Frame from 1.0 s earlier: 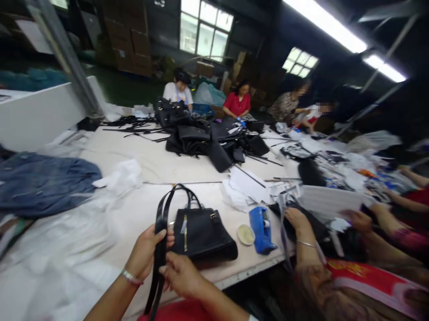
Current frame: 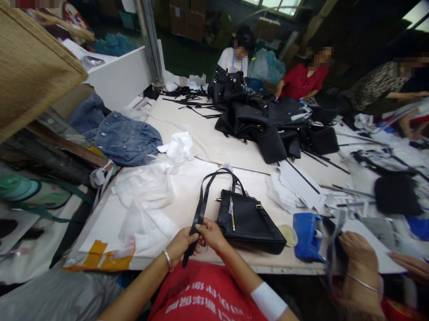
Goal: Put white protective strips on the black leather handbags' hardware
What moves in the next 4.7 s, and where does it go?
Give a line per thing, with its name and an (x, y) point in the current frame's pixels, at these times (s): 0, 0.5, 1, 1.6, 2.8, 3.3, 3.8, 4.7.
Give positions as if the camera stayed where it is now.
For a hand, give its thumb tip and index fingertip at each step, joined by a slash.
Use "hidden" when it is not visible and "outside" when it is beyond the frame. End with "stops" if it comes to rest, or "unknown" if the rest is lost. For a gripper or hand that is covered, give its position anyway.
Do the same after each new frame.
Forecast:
left hand: (203, 233)/(203, 235) (200, 223)/(197, 223) (192, 221)/(191, 213) (193, 225)/(192, 229) (177, 232)/(174, 231) unknown
right hand: (196, 224)/(196, 227) (234, 236)/(232, 232) (232, 234)/(233, 231) (230, 222)/(225, 218) (282, 204)/(276, 209) (286, 248)/(289, 237) (296, 220)/(291, 228) (181, 224)/(186, 216)

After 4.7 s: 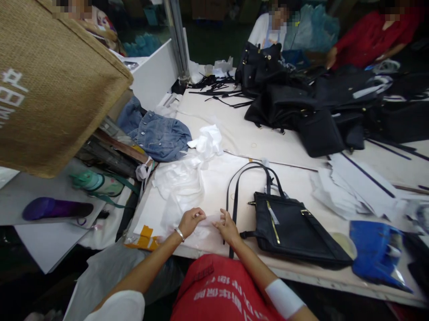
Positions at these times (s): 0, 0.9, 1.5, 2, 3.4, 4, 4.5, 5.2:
left hand: (205, 216)/(204, 218) (198, 210)/(199, 213) (205, 212)/(207, 213) (210, 220)/(209, 216) (202, 218)/(202, 219) (206, 221)/(207, 223) stops
right hand: (215, 221)/(219, 213) (212, 227)/(213, 213) (212, 213)/(213, 215) (213, 209)/(216, 216) (218, 230)/(216, 227) (215, 219)/(218, 225) (217, 215)/(219, 224) (216, 215)/(218, 225)

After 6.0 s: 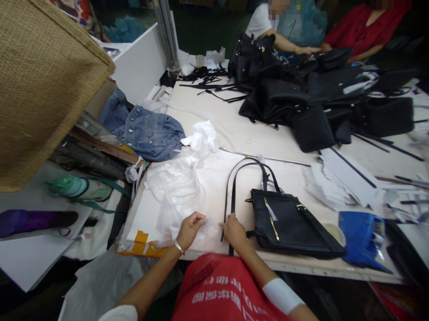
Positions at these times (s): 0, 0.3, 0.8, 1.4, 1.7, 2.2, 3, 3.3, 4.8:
translucent protective strap sleeve: (208, 229) (204, 227) (205, 228) (208, 227) (210, 225) (213, 222) (215, 220) (216, 220) (212, 218)
left hand: (205, 221)/(205, 222) (204, 221)/(205, 221) (206, 220)/(207, 222) (207, 220)/(209, 222) (210, 219)/(211, 222) (211, 219)/(211, 223) (214, 215)/(214, 219) (215, 214)/(214, 220) (221, 220)/(218, 219)
right hand: (224, 223)/(229, 219) (224, 218)/(228, 219) (228, 209)/(233, 213) (228, 210)/(232, 215) (225, 214)/(227, 219) (227, 209)/(227, 212) (225, 215)/(227, 218) (224, 215)/(227, 219) (223, 221)/(224, 224)

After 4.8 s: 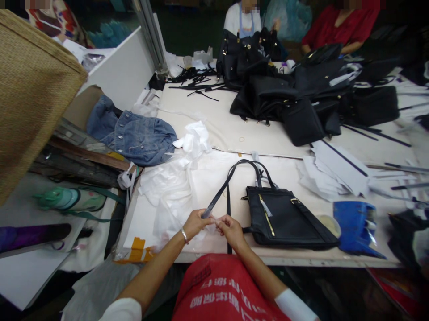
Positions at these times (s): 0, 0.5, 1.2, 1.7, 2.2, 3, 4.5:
translucent protective strap sleeve: (207, 219) (203, 220) (203, 221) (209, 221) (211, 219) (212, 217) (218, 214)
left hand: (216, 221)/(213, 220) (210, 220)/(208, 219) (211, 219)/(209, 221) (214, 219)/(214, 222) (215, 216)/(215, 220) (217, 210)/(215, 214) (220, 200)/(226, 201)
right hand: (218, 221)/(219, 224) (230, 236)/(229, 229) (231, 211)/(234, 213) (220, 221)/(223, 221) (224, 217)/(224, 218) (228, 207)/(225, 209) (224, 204)/(223, 205)

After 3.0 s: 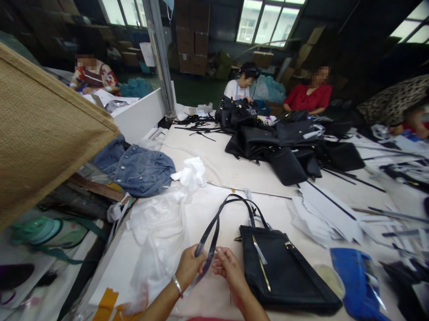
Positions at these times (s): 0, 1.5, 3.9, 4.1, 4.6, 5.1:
black leather handbag: (282, 269) (277, 260) (329, 281) (332, 286) (338, 302) (329, 310)
translucent protective strap sleeve: (202, 261) (209, 258) (288, 318) outside outside outside
left hand: (208, 252)/(206, 257) (211, 241)/(218, 242) unknown
right hand: (220, 249)/(217, 251) (215, 245)/(215, 247) (299, 314)/(284, 297) unknown

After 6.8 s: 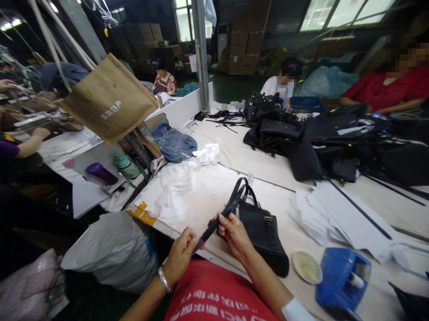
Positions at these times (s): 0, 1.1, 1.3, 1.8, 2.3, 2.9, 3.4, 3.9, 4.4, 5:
black leather handbag: (258, 234) (260, 234) (262, 231) (260, 224) (256, 223) (257, 221) (257, 222) stops
translucent protective strap sleeve: (200, 245) (214, 238) (215, 240) (225, 223) (220, 207) (229, 203) (234, 200) (226, 208) (224, 210) (222, 210)
left hand: (199, 237)/(199, 243) (214, 233)/(211, 240) (215, 231)/(214, 238) (226, 215)/(223, 220) (225, 199)/(222, 204) (231, 196)/(229, 199) (238, 195)/(236, 198) (242, 195)/(240, 197) (245, 195)/(245, 199) (245, 198)/(246, 199)
right hand: (220, 218)/(218, 216) (223, 225)/(217, 227) (238, 214)/(233, 216) (233, 216)/(232, 219) (243, 203)/(241, 204) (239, 191)/(239, 198) (240, 191)/(240, 194) (238, 192)/(236, 193) (248, 184)/(242, 184) (248, 187)/(246, 190)

